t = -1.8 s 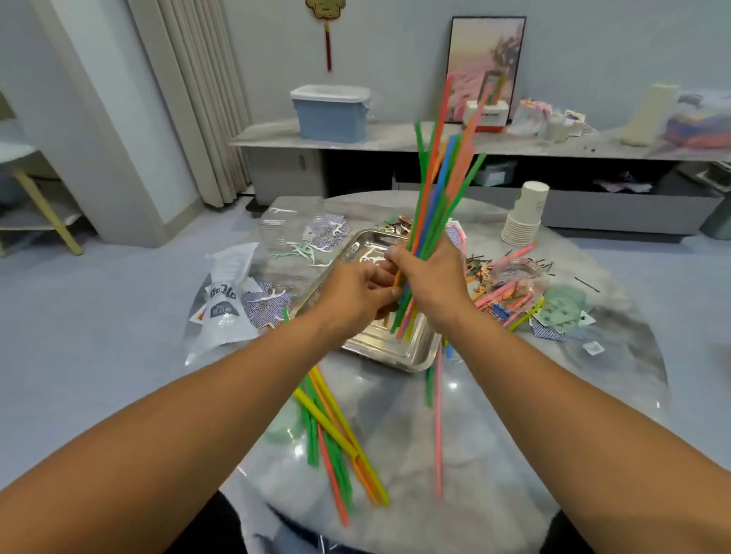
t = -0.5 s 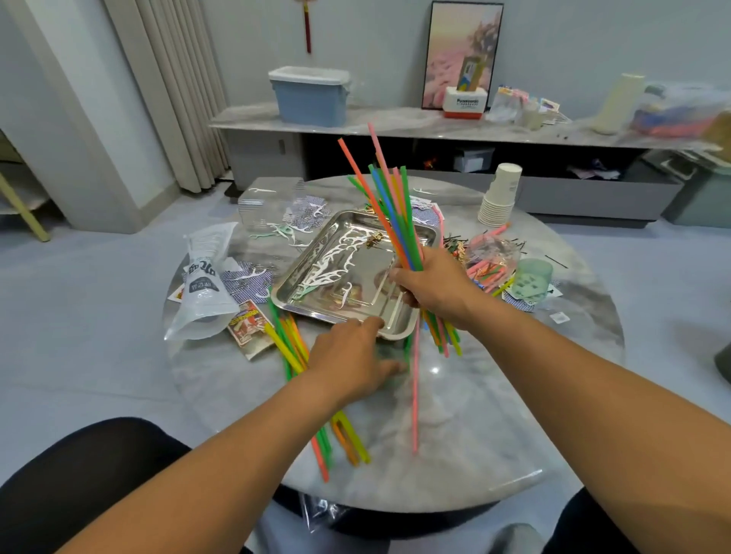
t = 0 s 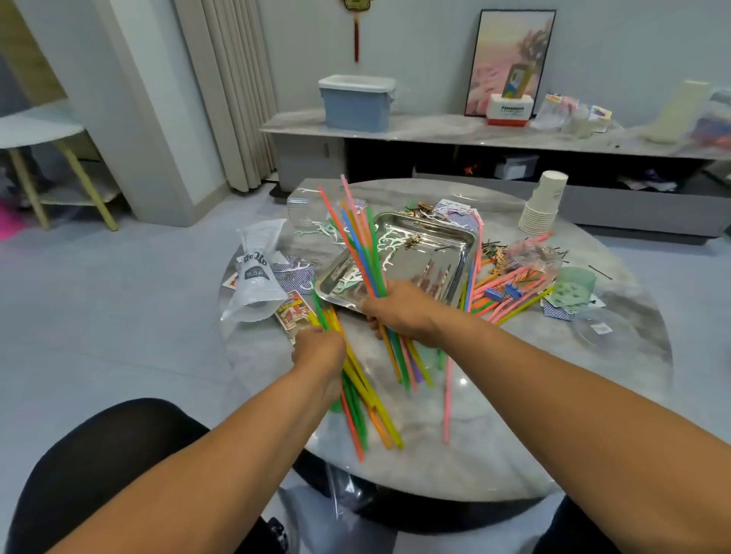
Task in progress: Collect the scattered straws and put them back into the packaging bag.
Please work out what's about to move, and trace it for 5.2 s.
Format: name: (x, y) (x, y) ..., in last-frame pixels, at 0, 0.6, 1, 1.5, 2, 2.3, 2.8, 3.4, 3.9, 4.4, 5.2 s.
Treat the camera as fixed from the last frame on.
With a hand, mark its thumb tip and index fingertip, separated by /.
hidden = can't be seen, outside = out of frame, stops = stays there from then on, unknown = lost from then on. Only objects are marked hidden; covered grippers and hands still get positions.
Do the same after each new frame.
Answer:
bundle of mostly green straws: (375, 280) (365, 336) (364, 294) (366, 280) (379, 276) (408, 236) (417, 214) (472, 162) (437, 212) (489, 173) (483, 183)
bunch of yellow, green and orange straws: (352, 377) (362, 348) hidden hidden hidden hidden hidden hidden hidden hidden hidden
white plastic straw bag: (256, 274) (256, 274) (256, 274) (256, 274) (256, 274) (262, 264) (273, 223) (349, 146) (299, 161) (321, 199) (320, 225)
left hand: (337, 344)/(332, 337) (350, 316)/(372, 325) (368, 282)/(373, 295) (411, 297)/(385, 268) (417, 280)/(387, 250) (273, 301)/(245, 234) (257, 245)/(253, 204) (416, 167)/(368, 175) (422, 170)/(430, 187) (368, 157)/(395, 168) (376, 180)/(395, 188)
right hand: (359, 304)/(365, 309) (347, 337)/(353, 342) (355, 300)/(355, 298) (362, 271)/(345, 268) (359, 287)/(355, 276) (376, 266)/(384, 266) (378, 234)/(385, 240) (421, 175)/(428, 180) (402, 220)/(410, 226) (465, 141)/(463, 150) (454, 156)/(448, 164)

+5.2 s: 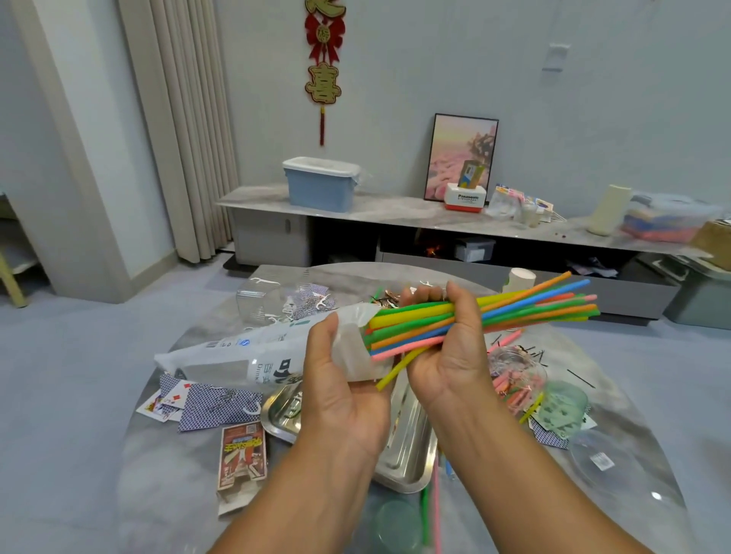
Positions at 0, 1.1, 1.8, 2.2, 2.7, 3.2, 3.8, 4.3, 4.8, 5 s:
bundle of mostly green straws: (474, 316) (440, 316) (343, 343) (237, 344) hidden hidden hidden hidden hidden hidden
white plastic straw bag: (272, 352) (253, 353) (226, 359) (252, 346) (269, 359) (378, 369) (360, 367) (356, 376) (353, 361) (315, 327)
steel tray: (383, 428) (383, 428) (383, 428) (383, 428) (383, 428) (368, 391) (340, 377) stops
clear round plastic container: (516, 374) (516, 374) (516, 374) (516, 374) (516, 374) (516, 374) (516, 374) (510, 358) (428, 330) (364, 357)
left hand: (346, 308)/(368, 314) (343, 313)/(372, 302) (328, 315)/(331, 314) (360, 320)/(372, 321) (332, 339)/(325, 356) (394, 414)/(371, 382) (369, 393)/(338, 359) (430, 412)/(420, 363) (351, 402)/(335, 350) (319, 368)/(303, 332)
right hand: (437, 280)/(432, 292) (343, 319)/(353, 307) (417, 309)/(411, 290) (384, 288)/(353, 291) (444, 459)/(452, 475) (430, 450)/(429, 458) (477, 409)/(480, 394) (483, 365)/(513, 342) (413, 347)/(427, 302) (364, 378)/(367, 323)

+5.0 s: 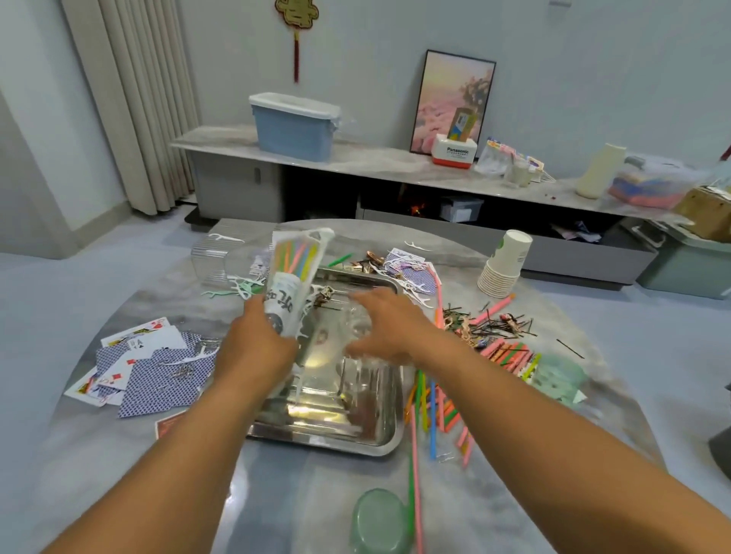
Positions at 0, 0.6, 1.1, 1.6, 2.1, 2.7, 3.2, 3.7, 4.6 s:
white plastic straw bag: (286, 295) (294, 313) (283, 339) stops
clear round plastic container: (343, 329) (344, 344) stops
blue binder clips: (477, 390) (477, 390) (436, 397) (442, 428) (371, 430) (363, 419) (357, 411) stops
bundle of mostly pink straws: (474, 394) (474, 394) (474, 394) (474, 394) (474, 394) (494, 403) (524, 406) (519, 402) (549, 416)
long pink straw: (417, 485) (417, 485) (417, 485) (417, 485) (417, 485) (417, 485) (417, 485) (417, 485) (423, 521)
green straw: (411, 485) (411, 485) (411, 485) (411, 485) (411, 485) (411, 485) (411, 485) (411, 485) (419, 456)
pink bendy straw: (440, 320) (440, 320) (440, 320) (440, 320) (440, 320) (440, 320) (460, 319) (486, 324) (499, 324)
left hand: (291, 342)/(271, 300) (326, 336)/(307, 289) (348, 351)/(340, 310) (412, 414)/(421, 368) (360, 382)/(381, 367) (397, 386)/(423, 356) (445, 403)/(430, 357) (469, 385)/(453, 377) (449, 415)/(445, 397)
right hand: (343, 353)/(347, 290) (480, 355)/(475, 346) (455, 392)/(459, 400) (440, 419)/(439, 412) (370, 418)/(363, 403) (452, 387)/(498, 382) (493, 401)/(515, 380) (479, 378)/(482, 387) (474, 382)/(473, 387)

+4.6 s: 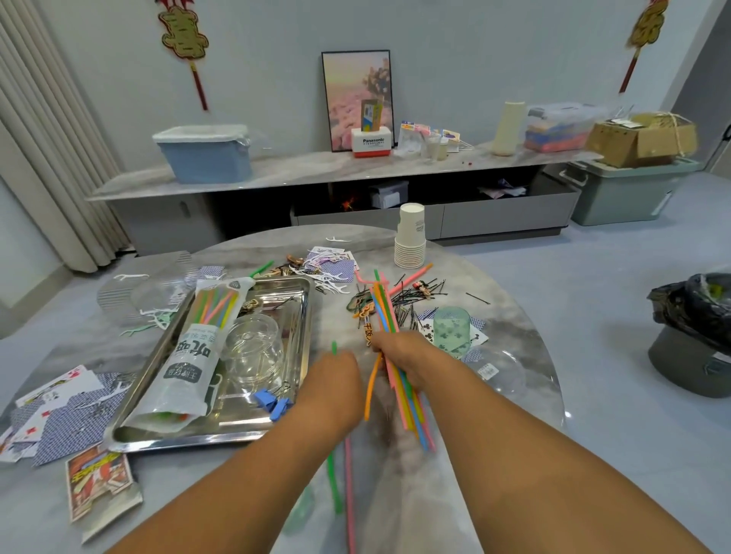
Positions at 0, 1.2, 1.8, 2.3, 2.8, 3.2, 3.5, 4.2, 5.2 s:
white plastic straw bag: (192, 354) (192, 354) (192, 354) (192, 354) (192, 354) (192, 354) (192, 354) (192, 354) (170, 286)
bundle of mostly pink straws: (397, 360) (377, 325) (390, 300) (384, 292) (381, 309) (358, 313) (345, 300) (327, 309) (175, 288)
long pink straw: (348, 485) (352, 371) (382, 336) hidden hidden hidden hidden hidden hidden
green straw: (332, 428) (332, 288) (382, 274) hidden hidden hidden hidden hidden hidden
pink bendy straw: (368, 291) (353, 303) (350, 299) (344, 294) (335, 286) (331, 283) (335, 271) hidden hidden
left hand: (351, 385)/(349, 370) (347, 311)/(348, 306) (345, 323)/(344, 312) (344, 338)/(343, 340) (343, 333)/(345, 334) (348, 337)/(362, 339) (342, 339)/(352, 340) (244, 345)/(244, 309) (203, 292)/(198, 295)
right hand: (373, 350)/(378, 354) (345, 317)/(345, 326) (380, 294)/(386, 294) (379, 285)/(389, 283) (368, 302)/(380, 308) (353, 321)/(356, 323) (331, 308)/(343, 314) (323, 328)/(327, 326) (205, 335)/(235, 329)

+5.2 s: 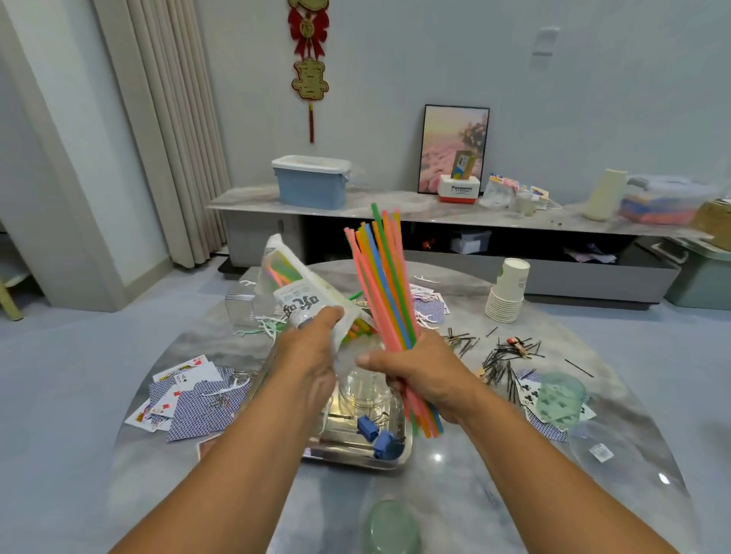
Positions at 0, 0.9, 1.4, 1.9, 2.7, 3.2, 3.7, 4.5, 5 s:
white plastic straw bag: (311, 303) (256, 309) (292, 325) (277, 321) (224, 312) (207, 310) (208, 305) (185, 350) (230, 322)
bundle of mostly pink straws: (394, 320) (437, 297) (478, 302) (485, 300) (383, 335) (388, 336) (382, 332) (387, 338) (422, 303)
left hand: (345, 315)/(334, 315) (272, 270)/(287, 276) (323, 291)/(330, 294) (329, 290)/(331, 294) (258, 273)/(270, 281) (260, 272)/(269, 281) (238, 263)/(257, 271) (215, 295)/(241, 297) (276, 287)/(291, 293)
right hand: (358, 358)/(375, 356) (397, 270)/(411, 295) (449, 263)/(446, 278) (447, 261)/(439, 267) (385, 368)/(388, 362) (407, 357)/(415, 357) (397, 372)/(409, 366) (415, 343)/(404, 336) (383, 313)/(393, 325)

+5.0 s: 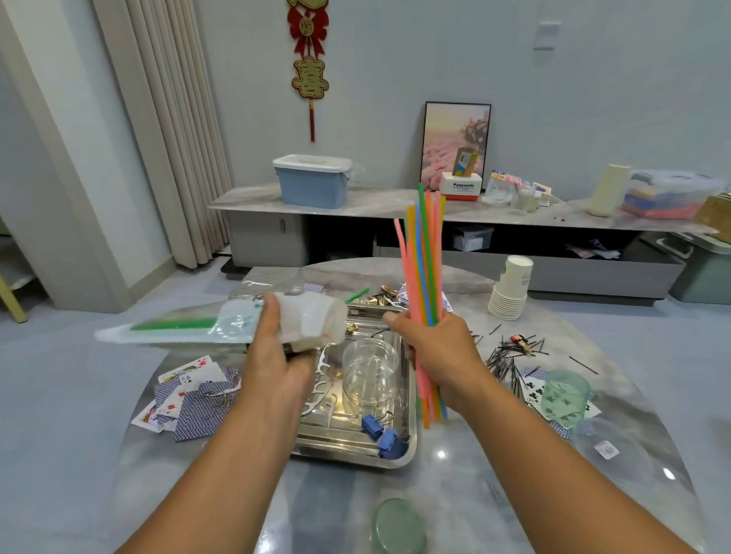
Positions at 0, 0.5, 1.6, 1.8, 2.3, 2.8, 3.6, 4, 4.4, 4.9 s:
white plastic straw bag: (234, 323) (308, 339) (309, 331) (317, 330) (315, 328) (332, 337) (314, 328) (320, 315) (312, 326) (286, 334)
bundle of mostly pink straws: (426, 303) (409, 266) (482, 306) (482, 305) (510, 267) (510, 244) (499, 284) (511, 278) (498, 264) (440, 276)
left hand: (280, 288)/(295, 294) (330, 304)/(340, 312) (307, 302)/(316, 308) (310, 303)/(319, 307) (300, 304)/(314, 304) (315, 315)/(340, 315) (308, 307)/(332, 309) (369, 299)/(377, 291) (373, 300)/(368, 294) (372, 303)/(372, 301)
right hand: (387, 313)/(396, 325) (399, 323)/(392, 316) (467, 266)/(461, 275) (455, 268)/(447, 278) (442, 247)/(437, 254) (417, 245)/(415, 251) (424, 268)/(410, 271) (429, 263)/(414, 270) (393, 260)/(398, 249) (449, 241)/(437, 248)

